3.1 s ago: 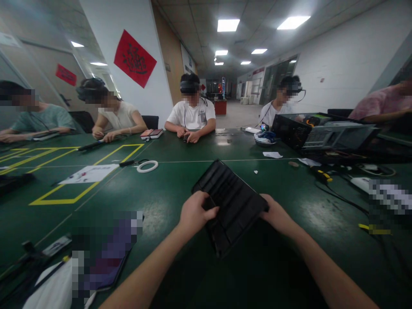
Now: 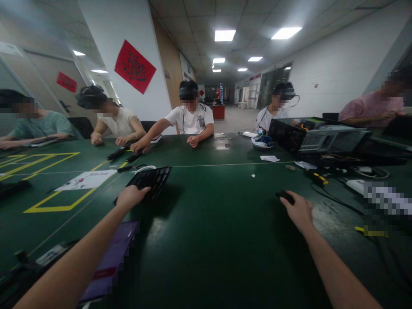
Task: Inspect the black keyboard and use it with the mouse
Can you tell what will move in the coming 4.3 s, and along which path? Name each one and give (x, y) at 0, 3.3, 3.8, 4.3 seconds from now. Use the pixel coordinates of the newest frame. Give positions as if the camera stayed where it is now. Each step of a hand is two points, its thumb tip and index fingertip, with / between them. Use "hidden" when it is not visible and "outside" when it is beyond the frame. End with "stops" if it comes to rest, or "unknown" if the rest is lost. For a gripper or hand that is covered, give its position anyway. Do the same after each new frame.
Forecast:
black keyboard: (145, 183) (248, 227) (246, 225) (236, 220)
left hand: (155, 185)/(147, 194) (235, 236)/(227, 213) (235, 235)/(227, 211) (230, 229)/(226, 211)

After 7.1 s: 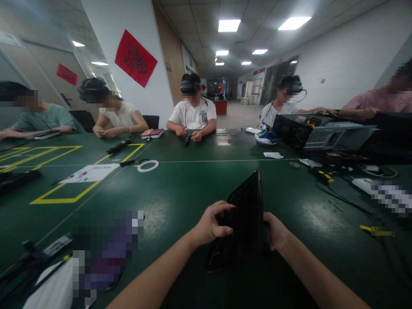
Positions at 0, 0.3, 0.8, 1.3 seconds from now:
black keyboard: (241, 223) (221, 206) (234, 214) (245, 215)
left hand: (234, 231)/(237, 210) (228, 208)/(229, 208) (235, 224)/(229, 204) (235, 224)/(230, 203)
right hand: (248, 217)/(242, 233) (252, 210)/(243, 205) (245, 220)/(239, 207) (246, 219)/(240, 207)

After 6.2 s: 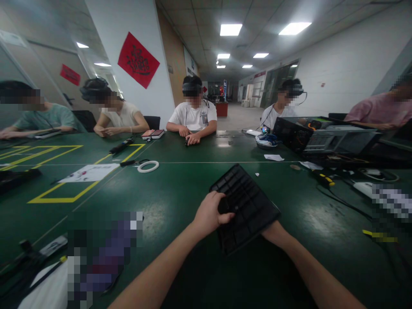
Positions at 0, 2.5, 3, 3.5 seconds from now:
black keyboard: (245, 208) (145, 187) (150, 185) (155, 182)
left hand: (230, 214)/(226, 197) (99, 194)/(101, 190) unknown
right hand: (247, 221)/(244, 206) (284, 201)/(290, 195) (284, 201)/(289, 194) (282, 201)/(285, 193)

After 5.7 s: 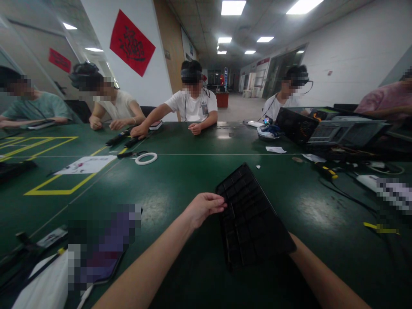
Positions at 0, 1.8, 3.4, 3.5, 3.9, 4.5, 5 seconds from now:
black keyboard: (252, 218) (253, 219) (154, 168) (145, 172) (120, 183) stops
left hand: (225, 202)/(223, 201) (228, 211)/(229, 213) (161, 169)/(146, 179) unknown

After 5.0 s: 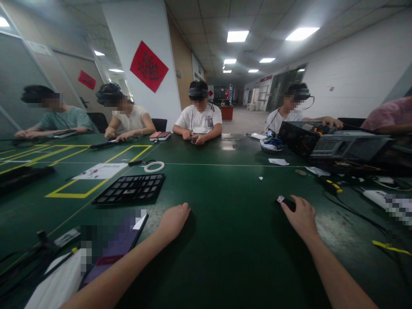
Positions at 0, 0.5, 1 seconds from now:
left hand: (189, 210)/(187, 214) (139, 180)/(136, 184) (142, 188)/(129, 192)

